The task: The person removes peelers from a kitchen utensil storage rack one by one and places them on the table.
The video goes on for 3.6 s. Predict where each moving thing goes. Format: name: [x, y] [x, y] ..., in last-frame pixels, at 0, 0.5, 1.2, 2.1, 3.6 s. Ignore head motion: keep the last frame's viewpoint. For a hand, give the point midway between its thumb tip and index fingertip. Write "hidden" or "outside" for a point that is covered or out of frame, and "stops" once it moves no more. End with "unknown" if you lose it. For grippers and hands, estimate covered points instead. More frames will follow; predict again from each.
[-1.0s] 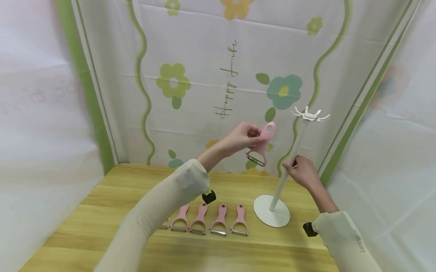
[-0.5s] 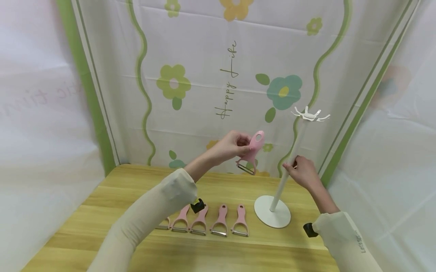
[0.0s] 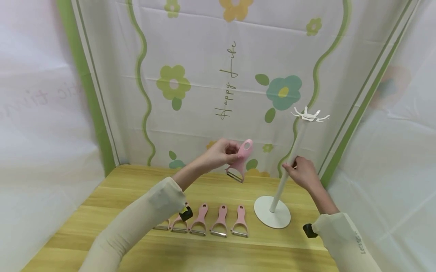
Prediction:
pink vegetable peeler: [240, 159] [226, 167] [200, 181] [167, 195] [132, 206]
left hand: [243, 159] [228, 166] [201, 180] [166, 194] [133, 203]

